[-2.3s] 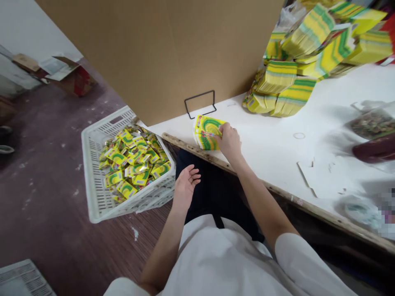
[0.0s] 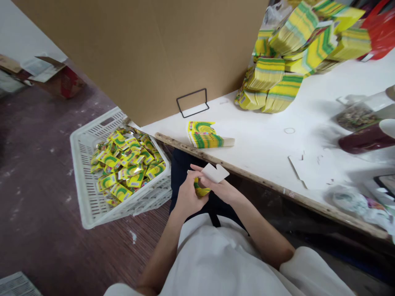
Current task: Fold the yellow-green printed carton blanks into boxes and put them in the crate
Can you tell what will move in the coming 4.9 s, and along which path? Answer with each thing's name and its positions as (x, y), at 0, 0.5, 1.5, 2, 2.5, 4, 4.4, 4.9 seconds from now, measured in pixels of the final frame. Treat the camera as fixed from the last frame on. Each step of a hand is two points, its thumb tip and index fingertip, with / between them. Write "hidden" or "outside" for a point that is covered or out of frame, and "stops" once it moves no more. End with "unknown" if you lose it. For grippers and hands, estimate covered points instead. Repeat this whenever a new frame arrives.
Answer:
yellow-green printed carton: (205, 181) (198, 175) (176, 174) (157, 162) stops
yellow-green printed carton: hidden hidden (202, 128) (201, 129) (187, 151) (203, 177) (201, 176) (197, 179)
left hand: (208, 194)/(202, 176) (205, 188)/(199, 173) (182, 172)/(175, 164) (178, 170)/(174, 166) (178, 177)/(184, 164) (210, 189)/(196, 167) (207, 189)/(197, 167) (201, 190)/(198, 174)
right hand: (202, 178)/(191, 165) (200, 179)/(196, 156) (197, 170)/(199, 149) (210, 133)/(212, 128) (201, 156)/(203, 154) (202, 172)/(199, 159) (197, 183)/(194, 159) (203, 184)/(196, 180)

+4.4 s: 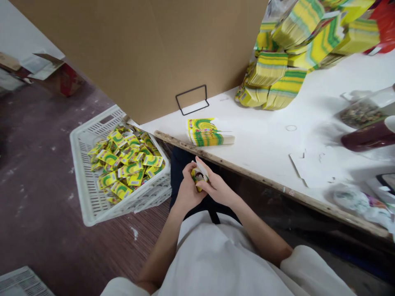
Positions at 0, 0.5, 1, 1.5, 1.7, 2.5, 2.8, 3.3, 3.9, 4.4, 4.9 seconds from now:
yellow-green printed carton: (199, 175) (196, 178) (155, 166) (145, 157) stops
yellow-green printed carton: (202, 125) (202, 125) (202, 125) (203, 125) (204, 124) (175, 173) (181, 176) (185, 174) (188, 170) (201, 173) (206, 175)
left hand: (206, 188)/(195, 166) (199, 189)/(197, 172) (150, 168)/(158, 162) (180, 168)/(178, 165) (188, 169)/(189, 164) (168, 172)/(178, 165) (181, 168)/(180, 171) (177, 171)/(181, 172) (183, 169)/(183, 167) (209, 185)/(198, 169) (208, 186)/(202, 169)
right hand: (195, 182)/(193, 158) (202, 183)/(195, 179) (201, 161)/(200, 145) (208, 132)/(212, 128) (210, 133)/(212, 127) (181, 193)/(188, 179) (185, 185)/(188, 177) (190, 183)/(193, 176) (195, 173)/(198, 171) (204, 171)/(206, 153) (203, 169)/(196, 159)

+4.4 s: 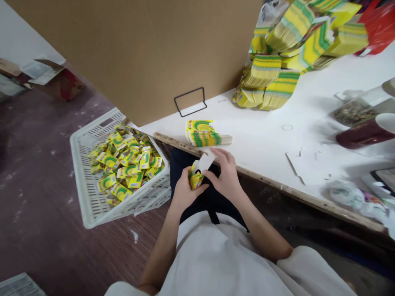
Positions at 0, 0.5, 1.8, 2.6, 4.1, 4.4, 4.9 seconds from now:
yellow-green printed carton: (200, 127) (200, 127) (200, 127) (201, 126) (179, 175) (184, 171) (198, 176)
left hand: (207, 184)/(197, 168) (207, 185)/(200, 168) (200, 182)/(196, 168) (175, 169)/(176, 165) (175, 171)/(178, 170) (180, 168)/(181, 168) (206, 191)/(195, 170)
right hand: (203, 170)/(204, 152) (201, 168)/(195, 158) (198, 179)/(193, 169) (204, 132)/(210, 129) (185, 184)/(189, 178) (194, 173)/(197, 173) (201, 175)/(199, 159)

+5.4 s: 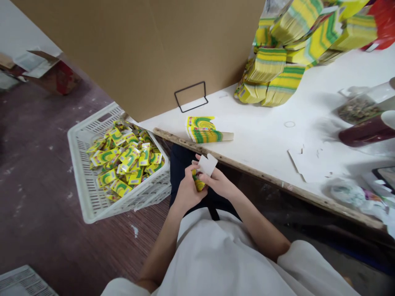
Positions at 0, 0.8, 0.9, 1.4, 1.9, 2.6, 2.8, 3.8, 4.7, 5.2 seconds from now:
yellow-green printed carton: (201, 123) (201, 123) (201, 123) (201, 123) (179, 166) (190, 169) (190, 172) (198, 171) (199, 177) (198, 175)
left hand: (204, 187)/(198, 168) (202, 183)/(197, 167) (203, 181)/(196, 165) (174, 166)/(172, 162) (171, 171)/(181, 158) (184, 165)/(185, 165) (165, 166)/(175, 155) (205, 182)/(190, 159) (199, 189)/(201, 170) (200, 187)/(200, 168)
right hand: (195, 177)/(192, 158) (202, 181)/(197, 173) (198, 180)/(195, 162) (210, 127)/(213, 125) (194, 173)/(196, 167) (195, 173)/(196, 170) (203, 171)/(195, 169) (199, 176)/(194, 156) (203, 185)/(195, 179) (202, 181)/(194, 177)

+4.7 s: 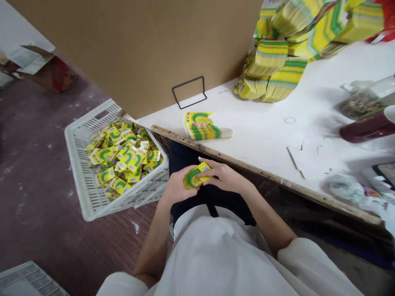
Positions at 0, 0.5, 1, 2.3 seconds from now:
yellow-green printed carton: (199, 119) (199, 119) (199, 119) (170, 168)
left hand: (198, 187)/(199, 168) (198, 185)/(199, 166) (194, 185)/(194, 165) (163, 168)/(174, 159)
right hand: (202, 182)/(193, 177) (201, 179)/(193, 175) (196, 180)/(192, 174) (184, 174)/(189, 170)

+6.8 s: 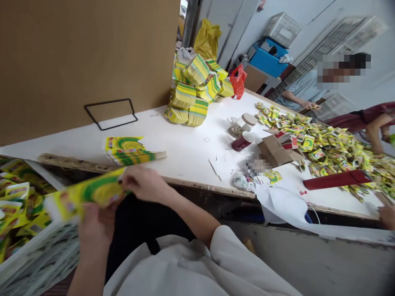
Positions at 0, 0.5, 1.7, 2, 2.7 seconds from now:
yellow-green printed carton: (90, 195) (88, 212) (126, 200) (132, 204) (127, 204)
left hand: (91, 196)/(106, 185) (89, 206)/(100, 192) (141, 214)/(115, 188) (142, 211)/(126, 193) (137, 212)/(126, 196)
right hand: (124, 185)/(126, 185) (103, 241)/(116, 216) (122, 197)/(119, 188) (126, 194)/(111, 195) (135, 205)/(124, 188)

